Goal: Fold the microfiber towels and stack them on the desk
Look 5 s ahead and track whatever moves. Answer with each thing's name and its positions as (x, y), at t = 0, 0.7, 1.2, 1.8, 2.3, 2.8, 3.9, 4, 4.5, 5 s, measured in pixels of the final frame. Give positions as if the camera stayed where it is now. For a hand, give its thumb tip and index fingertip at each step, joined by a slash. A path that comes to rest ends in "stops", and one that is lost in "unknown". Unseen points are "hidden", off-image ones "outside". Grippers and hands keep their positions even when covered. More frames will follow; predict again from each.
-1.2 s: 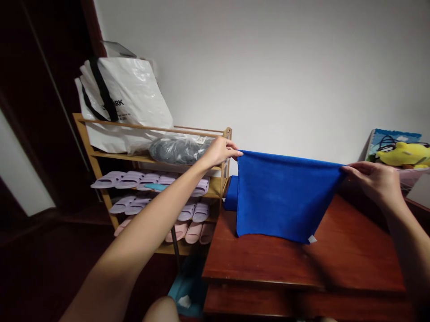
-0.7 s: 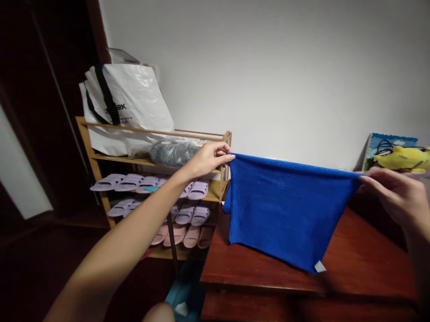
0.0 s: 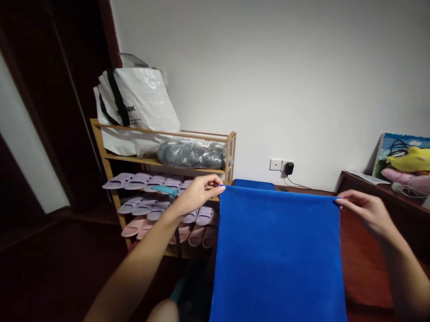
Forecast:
blue microfiber towel: (279, 255) (259, 242) (256, 243) (263, 248) (263, 244) (262, 243) (260, 254) (260, 254) (259, 252) (261, 266)
blue microfiber towel: (254, 185) (254, 185) (254, 185) (254, 185) (254, 185) (254, 185) (254, 185) (254, 185) (258, 196) (261, 210)
left hand: (228, 188)/(224, 190) (234, 194)/(232, 191) (256, 208)/(256, 200) (249, 207)/(241, 199) (253, 232)/(249, 219) (253, 271)/(256, 246) (235, 270)/(243, 242) (242, 245)/(246, 225) (247, 231)/(245, 216) (240, 272)/(245, 243)
right hand: (337, 202)/(337, 202) (284, 200)/(287, 203) (257, 208)/(258, 201) (273, 211)/(277, 204) (271, 230)/(271, 218) (285, 277)/(279, 251) (296, 264)/(291, 238) (286, 248)/(282, 227) (270, 235)/(269, 220) (277, 279)/(276, 250)

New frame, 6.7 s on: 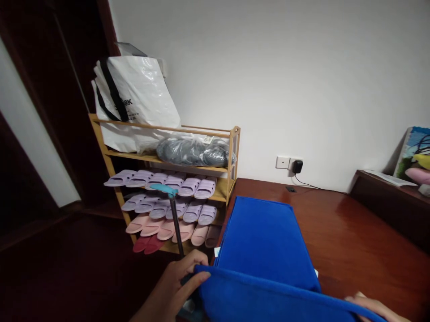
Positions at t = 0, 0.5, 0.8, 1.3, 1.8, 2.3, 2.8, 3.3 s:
blue microfiber towel: (275, 302) (290, 304) hidden (276, 261) (269, 245) (264, 241) (263, 252) (263, 252)
left hand: (208, 268)/(206, 277) (201, 241)/(206, 249) (212, 190)/(214, 193) (237, 171)/(237, 177) (242, 187)/(239, 184) (250, 201)/(249, 192) (253, 208)/(250, 200) (253, 220)/(245, 208)

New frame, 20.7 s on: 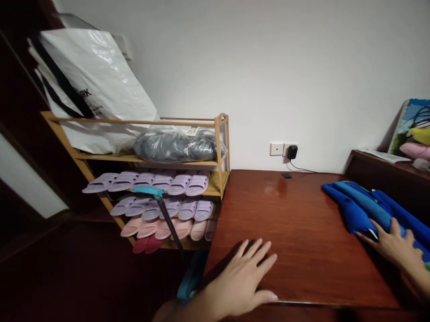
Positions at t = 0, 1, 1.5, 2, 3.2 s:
blue microfiber towel with white tag: (402, 213) (397, 213) (393, 212) (272, 255) (273, 259)
left hand: (281, 306)/(281, 258) (271, 282)/(276, 253) (267, 277)/(270, 248) (287, 320)/(282, 268) (287, 295)/(294, 274)

